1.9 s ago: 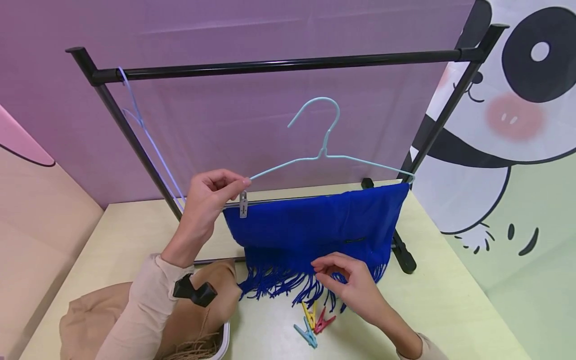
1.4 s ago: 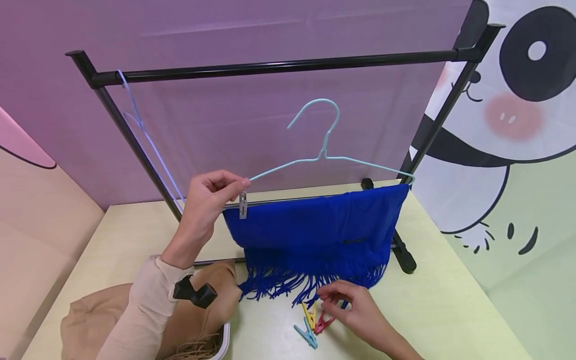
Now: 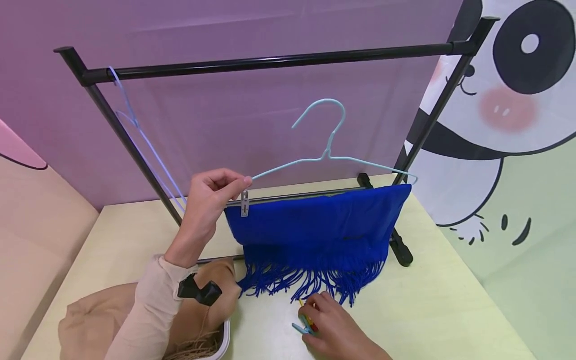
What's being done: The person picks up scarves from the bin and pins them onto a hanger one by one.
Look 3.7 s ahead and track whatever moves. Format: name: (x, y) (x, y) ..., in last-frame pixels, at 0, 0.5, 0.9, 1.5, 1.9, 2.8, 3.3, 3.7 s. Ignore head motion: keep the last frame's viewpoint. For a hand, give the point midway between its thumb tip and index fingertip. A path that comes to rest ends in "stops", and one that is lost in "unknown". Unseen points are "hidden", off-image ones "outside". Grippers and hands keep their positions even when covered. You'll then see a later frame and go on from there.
teal clothespin: (304, 328) (305, 328) (305, 321) (312, 316) (324, 302) (374, 264) (387, 244) hidden
right hand: (312, 320) (312, 318) (313, 312) (318, 311) (328, 302) (380, 256) (396, 242) unknown

